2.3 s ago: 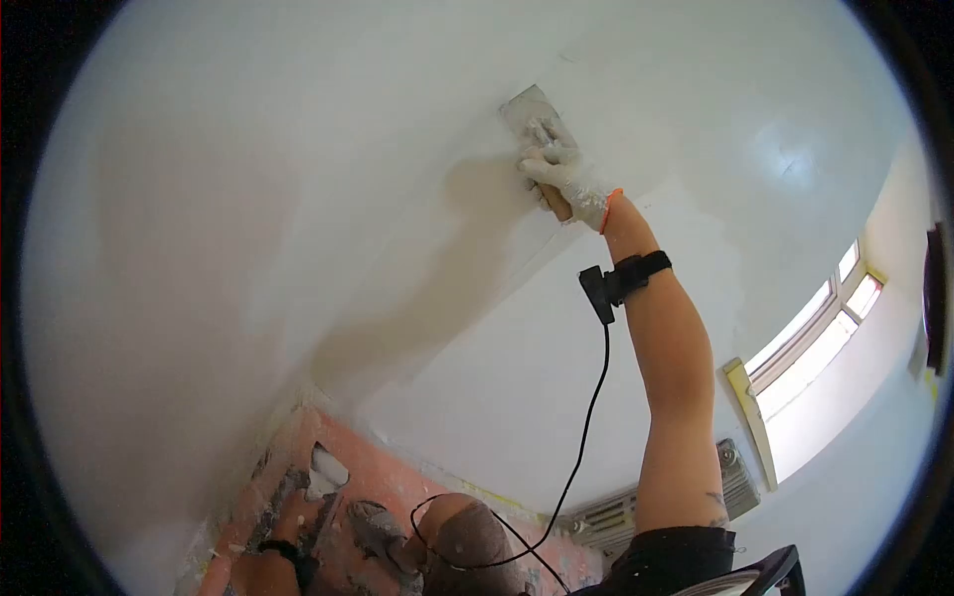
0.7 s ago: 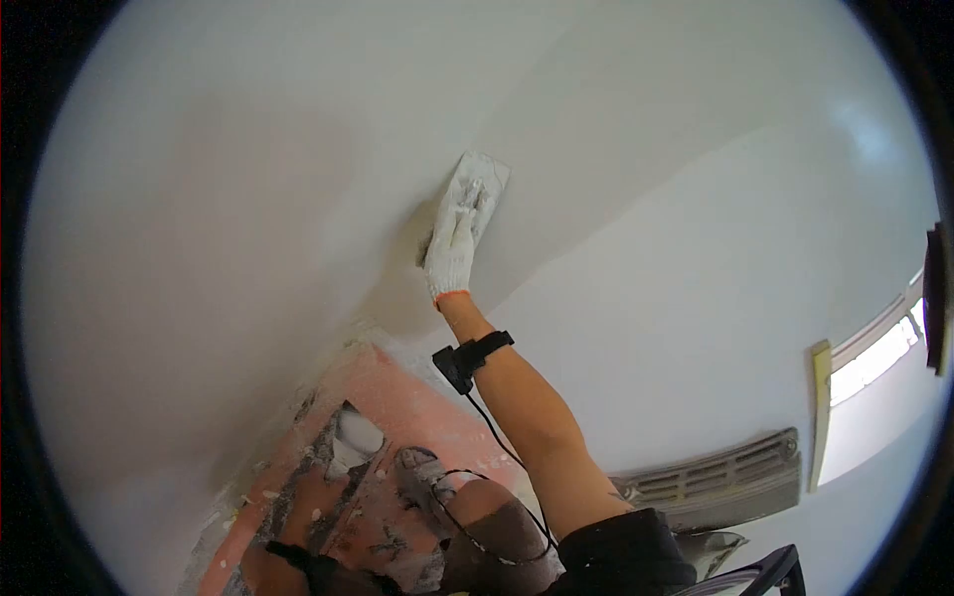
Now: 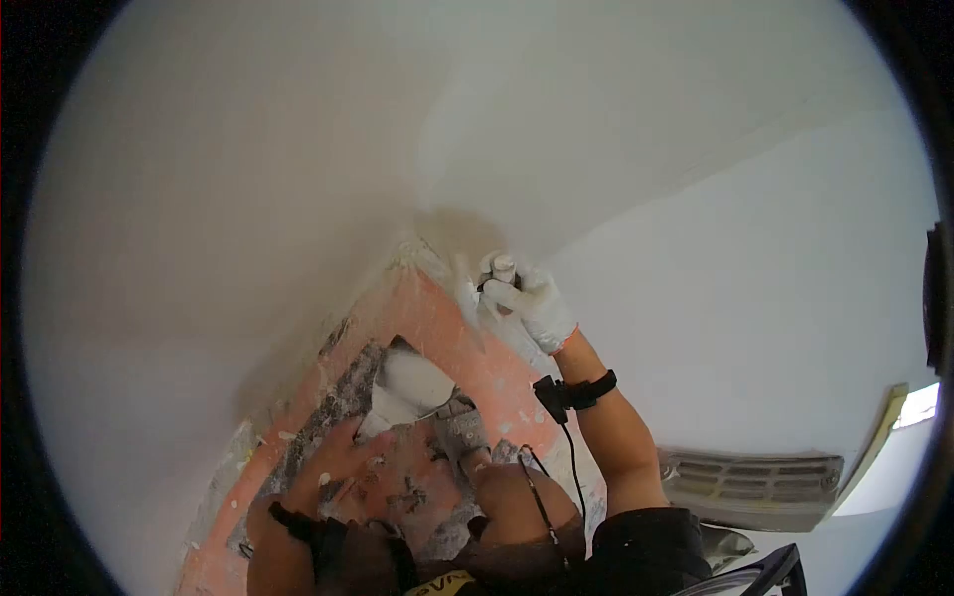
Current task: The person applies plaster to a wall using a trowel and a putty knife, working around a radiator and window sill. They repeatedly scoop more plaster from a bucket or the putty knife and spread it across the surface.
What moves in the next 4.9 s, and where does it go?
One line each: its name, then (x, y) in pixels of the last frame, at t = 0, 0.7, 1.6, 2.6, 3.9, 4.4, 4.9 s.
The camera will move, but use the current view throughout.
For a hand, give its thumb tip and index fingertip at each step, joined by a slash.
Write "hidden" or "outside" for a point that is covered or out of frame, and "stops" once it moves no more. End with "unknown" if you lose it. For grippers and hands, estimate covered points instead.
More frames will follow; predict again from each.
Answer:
rectangular steel trowel with wooden handle: (480, 295) (452, 332) (437, 294) (476, 230) (508, 158) (887, 162) (748, 273)
wide putty knife: (402, 390) (386, 396) (393, 405) (396, 412) (404, 414) (419, 411) (402, 405)
left hand: (392, 434)/(382, 424) (376, 439)/(368, 428) (385, 447)/(377, 440) (384, 450)/(381, 439) (395, 437)/(387, 432) (409, 434)/(405, 426) (387, 431)/(382, 419)
right hand: (488, 288)/(486, 278) (450, 346)/(450, 339) (413, 316)/(423, 303) (438, 271)/(455, 262) (466, 182)/(512, 171) (826, 65)/(815, 84) (779, 257)/(780, 284)

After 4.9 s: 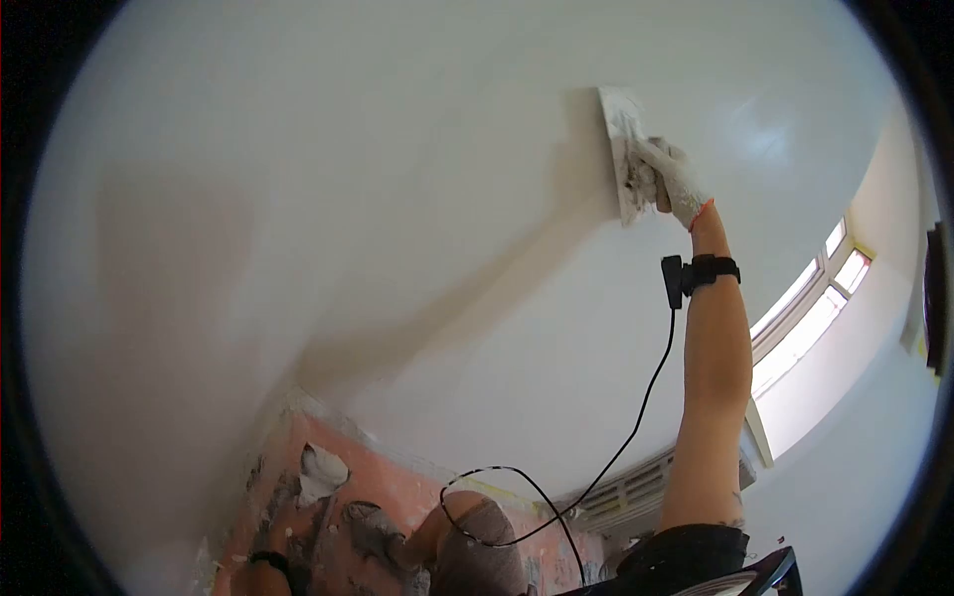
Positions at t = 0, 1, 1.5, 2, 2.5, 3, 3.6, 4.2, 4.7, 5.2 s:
rectangular steel trowel with wooden handle: (628, 155) (368, 386) (376, 414) (342, 429) (451, 398) (611, 420) (548, 445) (714, 366) (743, 303) (735, 266)
wide putty knife: (320, 472) (319, 458) (324, 431) (323, 432) (329, 431) (469, 436) (534, 414) (570, 346) (609, 347) (614, 344)
left hand: (316, 506)/(301, 499) (319, 494)/(307, 495) (326, 464)/(313, 463) (281, 436)/(290, 415) (330, 456)/(312, 448) (472, 478)/(438, 467) (511, 431)/(510, 403) (538, 331)/(555, 321) (597, 312)/(617, 298) (595, 299)/(618, 285)
right hand: (638, 137)/(637, 160) (371, 389)/(374, 387) (369, 424)/(361, 418) (346, 421)/(326, 418) (448, 393)/(435, 382) (626, 410)/(606, 398) (552, 439)/(540, 435) (724, 366)/(714, 360) (757, 310)/(743, 314) (750, 273)/(738, 276)

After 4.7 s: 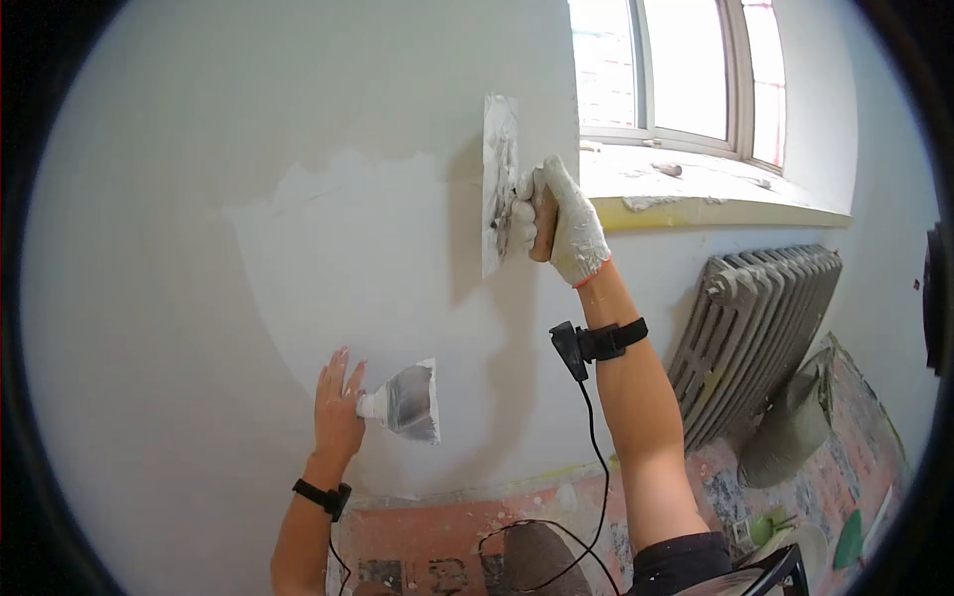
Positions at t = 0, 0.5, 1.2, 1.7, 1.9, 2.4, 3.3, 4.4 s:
rectangular steel trowel with wooden handle: (504, 186) (425, 174) (180, 276) (503, 171) (502, 158) (262, 208) (465, 191) (173, 281)
wide putty knife: (407, 402) (414, 392) (404, 366) (404, 394) (406, 396) (398, 397) (404, 391) hidden
left hand: (357, 395)/(362, 364) (361, 374)/(366, 341) (351, 388)/(350, 363) (347, 391)/(360, 355) (350, 391)/(360, 354) (352, 389)/(353, 356) (350, 396)/(358, 355) (358, 391)/(358, 362)
right hand: (548, 159)/(529, 193) (458, 143)/(444, 175) (169, 270)/(196, 284) (553, 145)/(535, 181) (551, 127)/(537, 161) (261, 186)/(263, 217) (517, 161)/(492, 197) (157, 274)/(183, 295)

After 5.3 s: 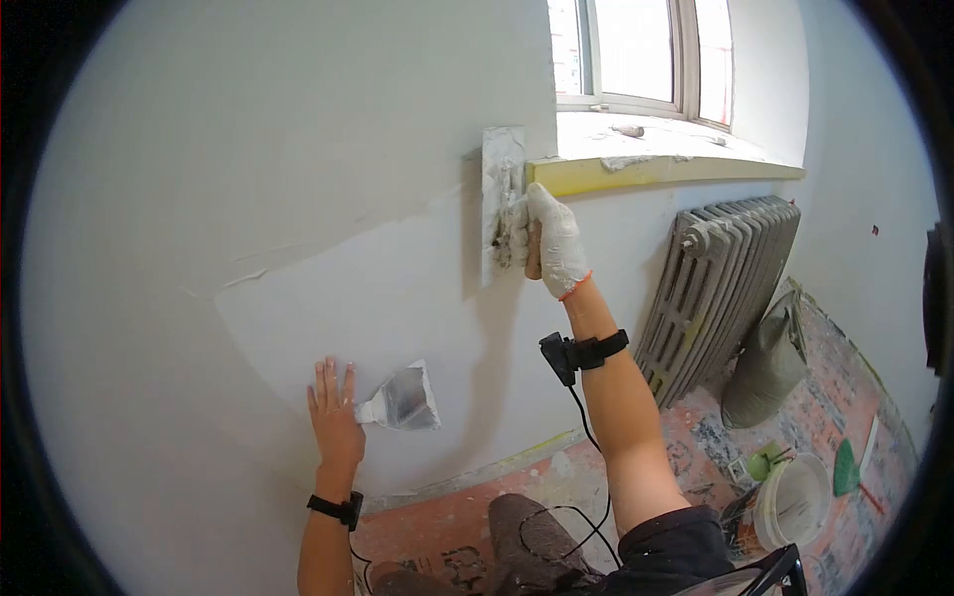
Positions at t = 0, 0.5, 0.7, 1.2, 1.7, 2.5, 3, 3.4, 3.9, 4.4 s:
rectangular steel trowel with wooden handle: (504, 207) (331, 232) (235, 292) (475, 234) (456, 219) (238, 388) (495, 215) (402, 213) (180, 361) (436, 259)
wide putty knife: (402, 401) (415, 412) (420, 387) (413, 413) (418, 416) (423, 391) (413, 418) (416, 420) (409, 398) (410, 417)
left hand: (342, 408)/(349, 366) (357, 416)/(361, 379) (363, 422)/(362, 394) (360, 425)/(365, 385) (360, 422)/(362, 385) (380, 425)/(366, 398) (360, 437)/(361, 396) (363, 437)/(360, 398) (370, 425)/(353, 405) (361, 439)/(360, 398)
right hand: (537, 185)/(523, 217) (329, 250)/(333, 237) (221, 305)/(237, 269) (497, 217)/(481, 250) (480, 203)/(463, 243) (233, 398)/(238, 374) (528, 193)/(509, 226) (421, 185)/(406, 229) (164, 365)/(178, 336) (464, 239)/(448, 277)

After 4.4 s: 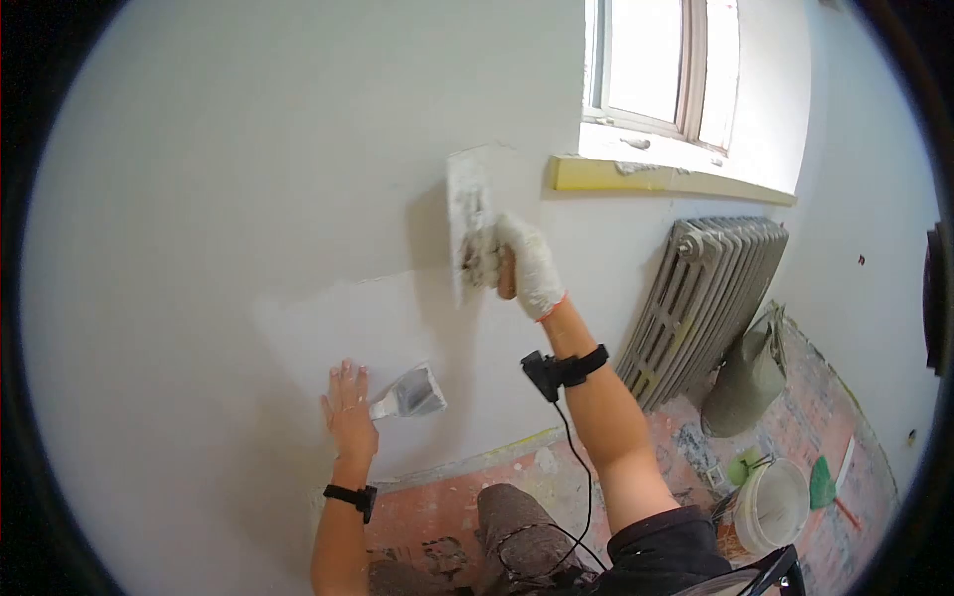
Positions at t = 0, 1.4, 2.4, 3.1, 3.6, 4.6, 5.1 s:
rectangular steel trowel with wooden handle: (473, 228) (216, 351) (420, 246) (275, 359) (532, 230) (261, 394) (532, 221)
wide putty knife: (411, 393) (415, 374) (424, 406) (422, 395) (421, 414) stops
left hand: (360, 413)/(363, 371) (372, 407)/(367, 381) (369, 412)/(372, 377) (390, 426)/(379, 396) (372, 427)/(378, 391) (381, 425)/(372, 396) (372, 431)/(377, 392)
right hand: (501, 212)/(481, 247) (207, 358)/(226, 354) (426, 267)/(423, 264) (273, 371)/(282, 365) (562, 224)/(550, 250) (260, 407)/(274, 396) (568, 211)/(553, 244)

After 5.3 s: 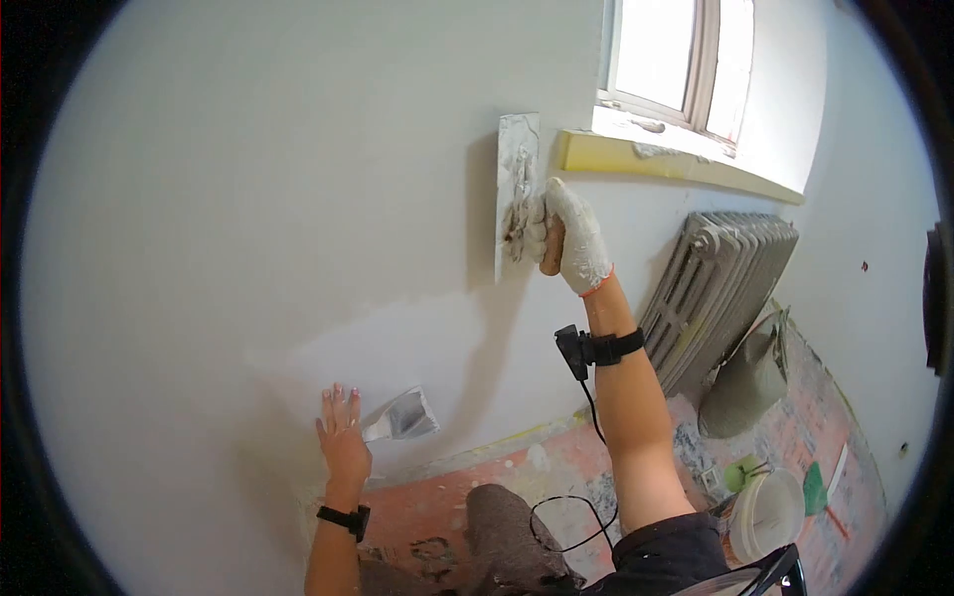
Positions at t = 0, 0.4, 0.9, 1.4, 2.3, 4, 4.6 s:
rectangular steel trowel with wooden handle: (519, 195) (231, 271) (213, 410) (542, 272) (255, 381) (275, 379) (593, 276)
wide putty knife: (404, 417) (399, 419) (397, 407) (406, 424) (424, 424) (433, 418) (418, 433)
left hand: (351, 435)/(354, 393) (355, 429)/(351, 395) (366, 420)/(354, 392) (358, 441)/(363, 401) (382, 432)/(368, 409) (391, 439)/(382, 417) (372, 456)/(374, 416)
right hand: (558, 175)/(533, 212) (221, 291)/(241, 277) (200, 419)/(222, 402) (572, 262)/(557, 291) (238, 405)/(246, 381) (274, 420)/(277, 408) (593, 287)/(583, 293)

